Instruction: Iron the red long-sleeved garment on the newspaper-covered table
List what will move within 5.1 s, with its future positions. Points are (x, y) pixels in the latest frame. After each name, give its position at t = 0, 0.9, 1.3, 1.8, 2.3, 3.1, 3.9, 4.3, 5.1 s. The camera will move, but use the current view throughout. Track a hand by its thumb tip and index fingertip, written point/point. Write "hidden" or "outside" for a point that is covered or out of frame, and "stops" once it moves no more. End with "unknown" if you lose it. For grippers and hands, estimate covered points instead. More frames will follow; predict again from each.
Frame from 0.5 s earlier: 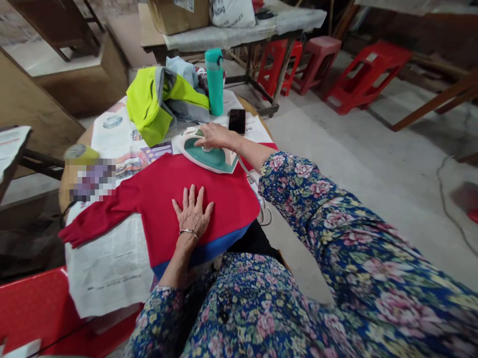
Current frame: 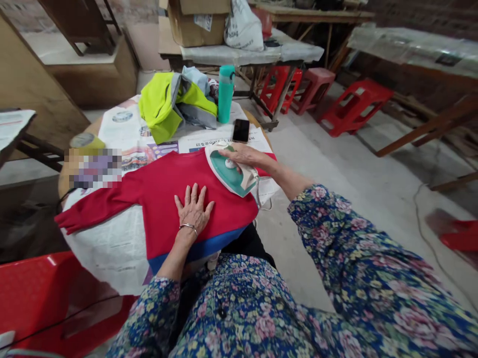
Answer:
teal and white electric iron: (231, 168) (239, 203) (232, 172) (234, 188) (225, 219) (199, 197) (177, 192) (173, 210) hidden
left hand: (209, 202)/(204, 188) (211, 204)/(208, 203) (209, 205)/(209, 202) (216, 206)/(214, 190) (196, 225)/(202, 216) (185, 223)/(190, 221) (174, 223)/(176, 221) (163, 227)/(164, 226) (166, 225)/(167, 224)
right hand: (212, 155)/(229, 156) (227, 180)/(242, 188) (225, 151)/(230, 156) (225, 169)/(234, 173) (211, 211)/(226, 212) (169, 178)/(189, 180) (142, 173)/(163, 177) (137, 201)/(160, 201) unknown

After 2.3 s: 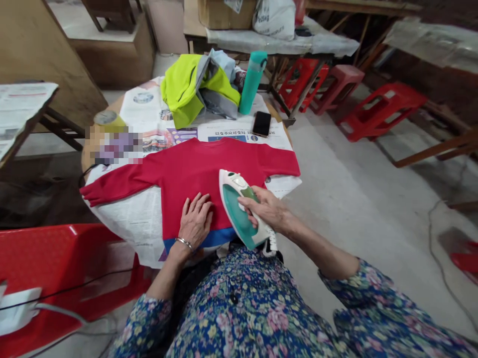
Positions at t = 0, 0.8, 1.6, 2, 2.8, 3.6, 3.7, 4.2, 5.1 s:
teal and white electric iron: (243, 209) (216, 185) (195, 177) (192, 194) hidden (219, 189) (219, 186) (203, 186) hidden
left hand: (207, 212)/(213, 205) (198, 209)/(202, 208) (187, 207)/(189, 206) (178, 210)/(178, 210) (180, 208)/(181, 208) (183, 208)/(184, 207) stops
right hand: (229, 199)/(244, 202) (190, 161)/(209, 166) (163, 154)/(183, 161) (159, 181)/(181, 183) unknown

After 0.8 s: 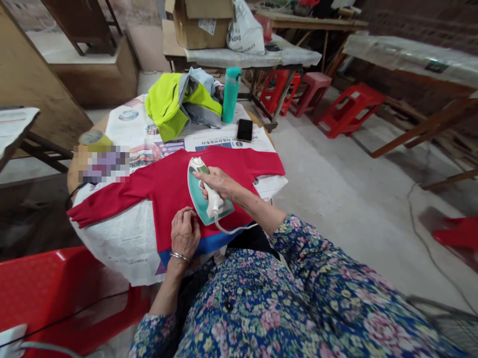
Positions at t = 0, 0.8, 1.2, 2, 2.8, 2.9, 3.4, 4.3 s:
teal and white electric iron: (207, 192) (186, 187) (184, 203) hidden (210, 196) (209, 193) (194, 195) hidden
left hand: (191, 218)/(196, 216) (181, 218)/(183, 216) (171, 221)/(172, 221) (173, 220)/(175, 219) (177, 219)/(177, 218) stops
right hand: (179, 172)/(198, 175) (152, 168)/(172, 172) (149, 194)/(171, 194) unknown

